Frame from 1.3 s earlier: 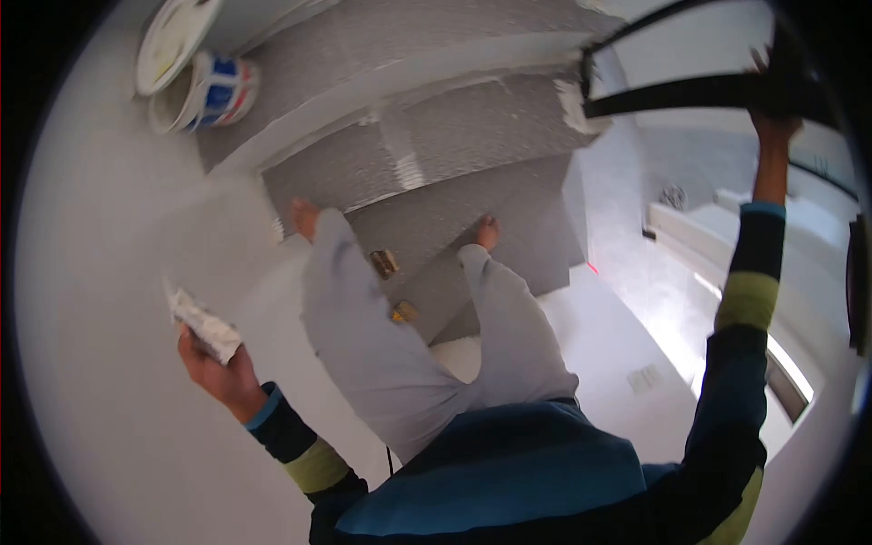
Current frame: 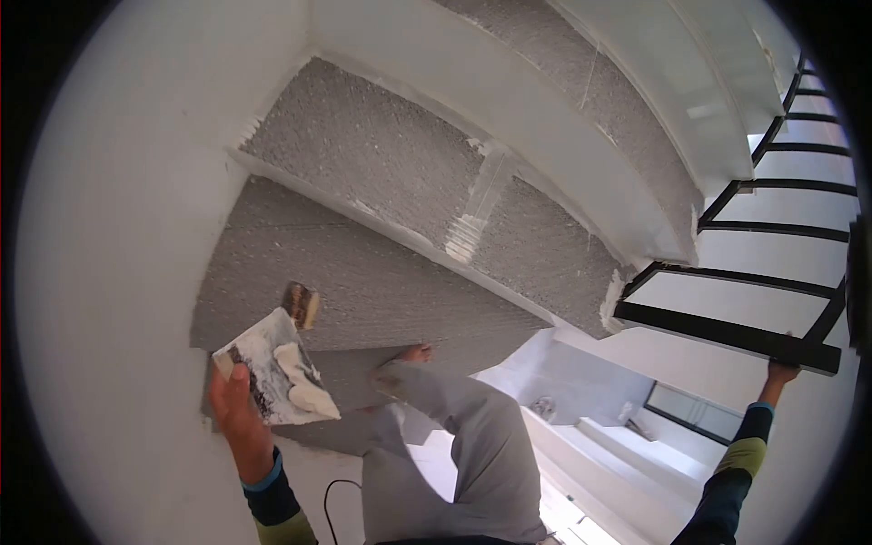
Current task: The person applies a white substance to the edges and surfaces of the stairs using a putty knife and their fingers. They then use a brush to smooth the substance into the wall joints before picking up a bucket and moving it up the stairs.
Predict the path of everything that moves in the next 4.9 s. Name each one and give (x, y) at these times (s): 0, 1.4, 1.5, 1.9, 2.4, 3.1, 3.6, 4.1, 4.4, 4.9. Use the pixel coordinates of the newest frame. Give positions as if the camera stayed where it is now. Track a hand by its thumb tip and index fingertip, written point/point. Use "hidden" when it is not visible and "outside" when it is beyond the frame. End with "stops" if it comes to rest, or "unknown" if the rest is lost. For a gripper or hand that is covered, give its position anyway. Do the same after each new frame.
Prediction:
wide metal putty scraper: (277, 368) (264, 427) (270, 428) (261, 417) (266, 434) (272, 437) (298, 436) (299, 454) (287, 441) (284, 440)
left hand: (234, 364)/(243, 340) (238, 434)/(245, 422) (245, 434)/(250, 420) (269, 426)/(244, 422) (271, 442)/(252, 437) (274, 446)/(258, 438) (279, 438)/(287, 427) (281, 463)/(284, 446) (280, 460)/(281, 448) (275, 459)/(277, 442)
right hand: (795, 350)/(791, 335) (492, 216)/(502, 215) (492, 215)/(502, 214) (492, 212)/(504, 211) (511, 207)/(520, 202) (526, 209)/(515, 210) (531, 206)/(529, 199) (525, 213)/(522, 206) (399, 336)/(400, 311) (415, 412)/(412, 394)

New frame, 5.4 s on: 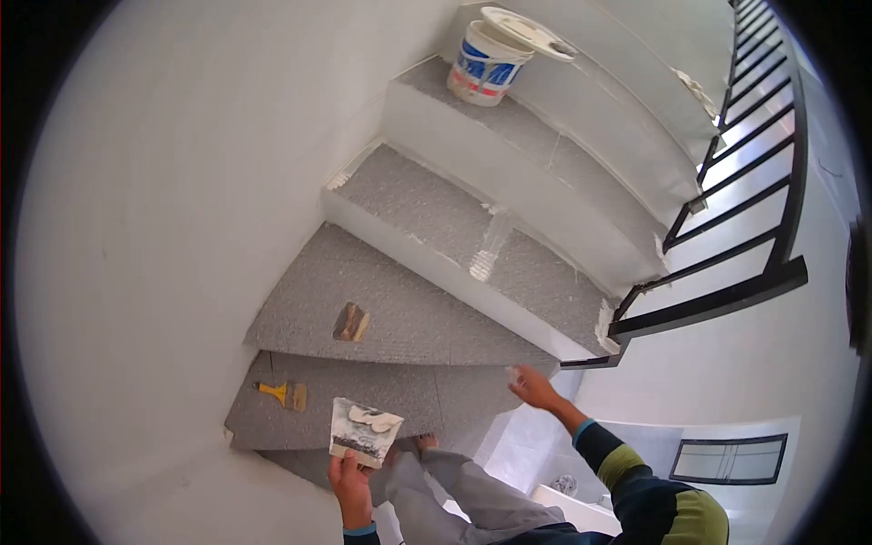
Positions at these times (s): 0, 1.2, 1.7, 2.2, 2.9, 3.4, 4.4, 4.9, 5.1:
wide metal putty scraper: (362, 432) (387, 427) (379, 429) (326, 495) (313, 498) (313, 496) (323, 482) (329, 481) (330, 474)
white bucket lid with putty: (527, 33) (527, 33) (554, 39) (520, 131) (336, 352) (314, 412) stops
yellow notched spreader: hidden (358, 394) (358, 394) (358, 394) (358, 394) (358, 394) (298, 383) (297, 388) (310, 394)
left hand: (348, 447)/(348, 431) (366, 435)/(354, 407) (359, 442)/(348, 420) (309, 510)/(298, 483) (307, 512)/(300, 501) (312, 512)/(304, 499) (309, 493)/(314, 482) (318, 495)/(315, 481) (316, 486)/(316, 473)
right hand: (511, 384)/(513, 367) (566, 59)/(563, 67) (565, 65)/(564, 62) (610, 168)/(589, 157) (402, 323)/(395, 321) (397, 371)/(410, 345) (298, 425)/(274, 401) (298, 417)/(291, 413) (314, 428)/(311, 427)

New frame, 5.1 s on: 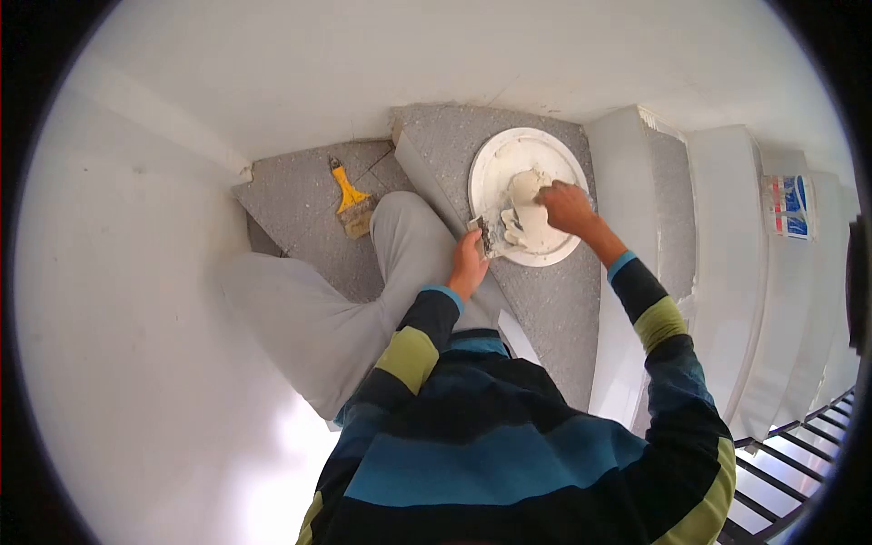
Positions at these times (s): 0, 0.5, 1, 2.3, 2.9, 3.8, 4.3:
wide metal putty scraper: (499, 232) (495, 224) (511, 219) (497, 237) (519, 238) (497, 244) (495, 224)
yellow notched spreader: (540, 191) (548, 202) (548, 233) (576, 235) (551, 246) stops
left hand: (477, 228)/(484, 223) (476, 221)/(488, 213) (501, 222)/(507, 208) (491, 244)/(499, 226) (512, 239)/(517, 223) (484, 244)/(490, 232) (487, 219)/(480, 210)
right hand: (550, 201)/(544, 199) (563, 217)/(557, 206) (562, 260)/(556, 243) (597, 259)/(591, 236) (563, 271)/(567, 252) (557, 271)/(557, 249) (552, 261)/(553, 250)

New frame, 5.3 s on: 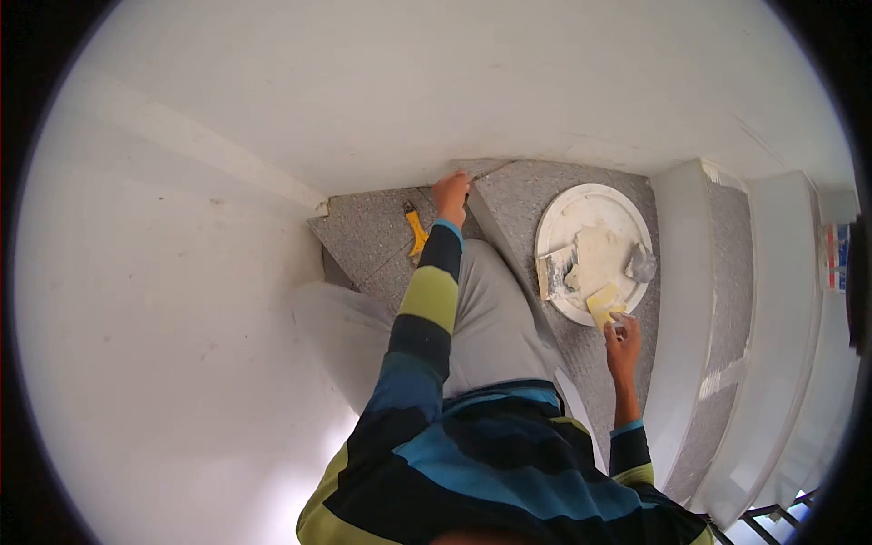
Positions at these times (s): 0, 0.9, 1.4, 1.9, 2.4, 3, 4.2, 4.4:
right hand: (606, 323)/(612, 312) (517, 310)/(518, 300) (525, 307)/(524, 299) stops

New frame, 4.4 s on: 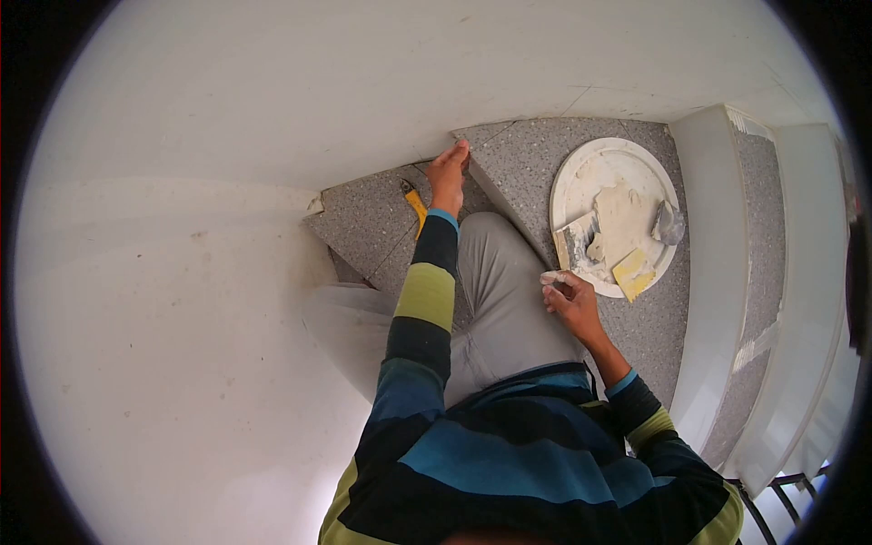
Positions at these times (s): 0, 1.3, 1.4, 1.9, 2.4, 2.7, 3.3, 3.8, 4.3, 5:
wide metal putty scraper: (576, 241) (576, 241) (576, 241) (576, 241) (576, 241) (576, 241) (576, 241) (576, 241) (571, 248) (516, 224)
yellow notched spreader: (632, 274) (632, 274) (632, 274) (632, 274) (632, 274) (632, 274) (632, 274) (632, 274) (632, 274) (591, 260)
small gray flooring piece: (477, 134) (477, 133) (476, 133) (477, 134) (477, 134) (459, 161) (536, 280) (625, 330) stops
left hand: (466, 140)/(463, 139) (467, 141)/(464, 140) (467, 141)/(464, 140) (467, 139)/(465, 140) (466, 140)/(465, 140) (447, 175)/(450, 171) (515, 282)/(519, 280) (564, 267)/(552, 254) (564, 248)/(559, 243) (504, 249)/(498, 229)
right hand: (546, 287)/(543, 277) (545, 285)/(541, 277) (545, 285)/(541, 277) (542, 286)/(539, 278) (541, 286)/(538, 276) (535, 281)/(534, 266) (544, 290)/(546, 287) (641, 326)/(637, 328) (651, 304)/(665, 300) (600, 271)/(595, 261)

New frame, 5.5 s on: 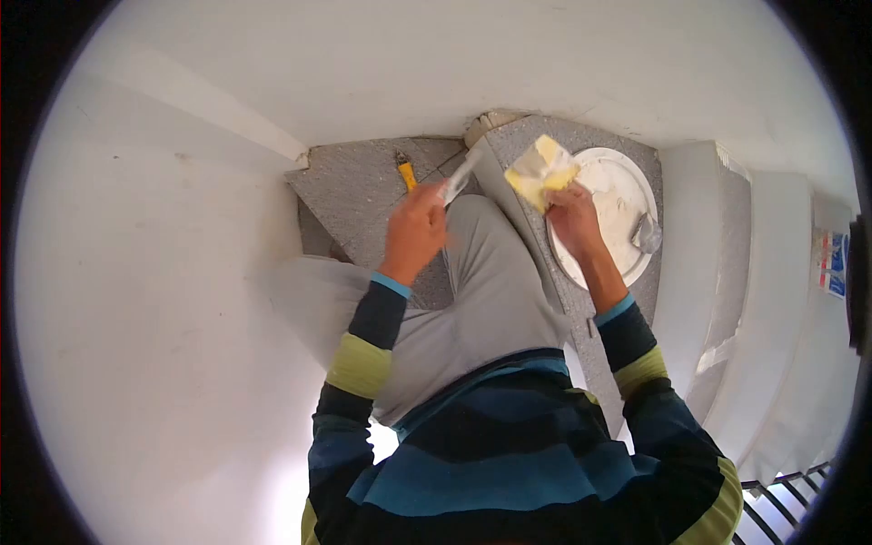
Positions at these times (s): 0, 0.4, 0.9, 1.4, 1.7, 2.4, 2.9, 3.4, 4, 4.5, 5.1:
wide metal putty scraper: (461, 177) (409, 166) (408, 165) (435, 184) (546, 228) (548, 227) (494, 198) (404, 164) stops
yellow notched spreader: (541, 172) (514, 126) (504, 131) (599, 167) (614, 220) (594, 243) (541, 222) (523, 125) (513, 140) (501, 131) (537, 120)
left hand: (440, 201)/(446, 180) (397, 176)/(392, 160) (397, 176)/(392, 157) (416, 185)/(426, 177) (528, 219)/(539, 214) (526, 219)/(539, 215) (470, 180)/(479, 180) (376, 160)/(386, 155) (378, 156)/(387, 153) (379, 157)/(387, 157) (387, 159)/(395, 155)
right hand: (548, 187)/(539, 178) (530, 139)/(523, 119) (521, 146)/(521, 139) (613, 183)/(607, 168) (623, 234)/(617, 222) (599, 249)/(598, 225) (575, 226)/(553, 212) (532, 140)/(527, 121) (528, 152)/(531, 150) (518, 136)/(503, 124) (554, 134)/(544, 121)

